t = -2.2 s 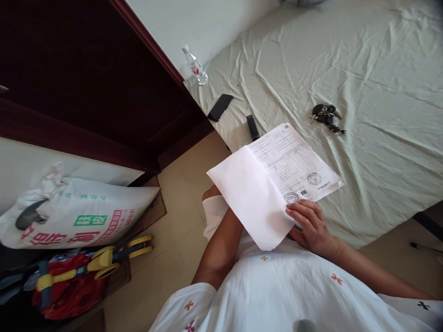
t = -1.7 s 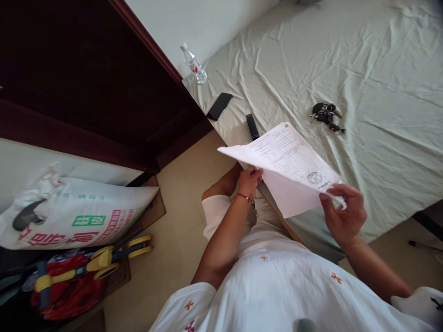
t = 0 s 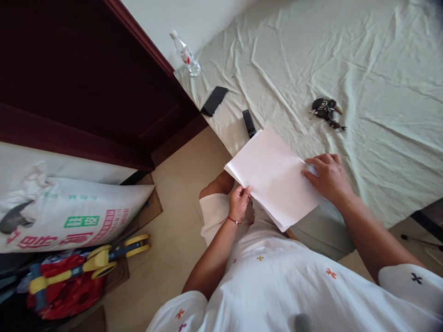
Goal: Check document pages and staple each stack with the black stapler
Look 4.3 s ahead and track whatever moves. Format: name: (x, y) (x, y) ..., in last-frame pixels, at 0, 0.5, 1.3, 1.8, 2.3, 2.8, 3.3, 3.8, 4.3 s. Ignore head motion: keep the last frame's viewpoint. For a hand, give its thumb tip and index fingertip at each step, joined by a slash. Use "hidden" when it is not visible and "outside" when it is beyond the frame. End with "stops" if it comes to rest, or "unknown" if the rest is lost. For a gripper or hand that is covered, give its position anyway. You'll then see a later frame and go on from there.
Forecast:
left hand: (252, 186)/(248, 193) (252, 188)/(248, 195) (252, 188)/(249, 196) (253, 189)/(249, 197) (252, 189)/(250, 197) (253, 190)/(250, 198) (253, 191)/(249, 199) (254, 189)/(251, 197) (259, 190)/(259, 199)
right hand: (304, 168)/(303, 163) (301, 167)/(298, 163) (303, 171)/(308, 170) (307, 175)/(314, 173) (315, 184)/(322, 180) (318, 190)/(326, 191) (325, 183)/(324, 184) (324, 174)/(324, 178) (318, 170)/(316, 163)

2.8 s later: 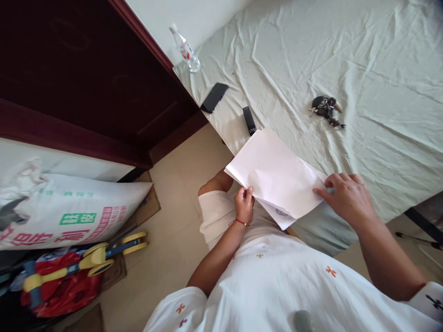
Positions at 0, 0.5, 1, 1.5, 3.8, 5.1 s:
stack of white document pages: (274, 177) (275, 178) (275, 177) (275, 177) (304, 175) (300, 195)
left hand: (252, 187)/(249, 195) (252, 188)/(249, 196) (254, 186)/(251, 194) (259, 187)/(258, 196) (282, 181)/(274, 175) (275, 164)/(276, 168)
right hand: (316, 188)/(325, 188) (324, 180)/(323, 181) (323, 171)/(322, 175) (317, 167)/(315, 161) (311, 141)/(311, 150) (279, 153)/(273, 153)

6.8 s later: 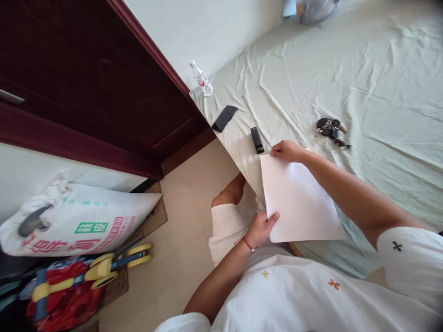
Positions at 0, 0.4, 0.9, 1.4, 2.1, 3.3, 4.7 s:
stack of white document pages: (299, 199) (299, 182) (299, 184) (300, 185) (305, 197) (298, 172) (293, 167)
left hand: (279, 213)/(280, 226) (258, 177)/(260, 179) (251, 156)/(256, 141) (247, 156)/(257, 145) (269, 169)/(268, 182) (256, 166)/(256, 178) (259, 167)/(256, 180)
right hand: (273, 154)/(273, 159) (267, 148)/(266, 152) (267, 146)/(266, 151) (267, 146)/(267, 151) (275, 152)/(277, 160) (310, 142)/(311, 152) (311, 143)/(312, 148)

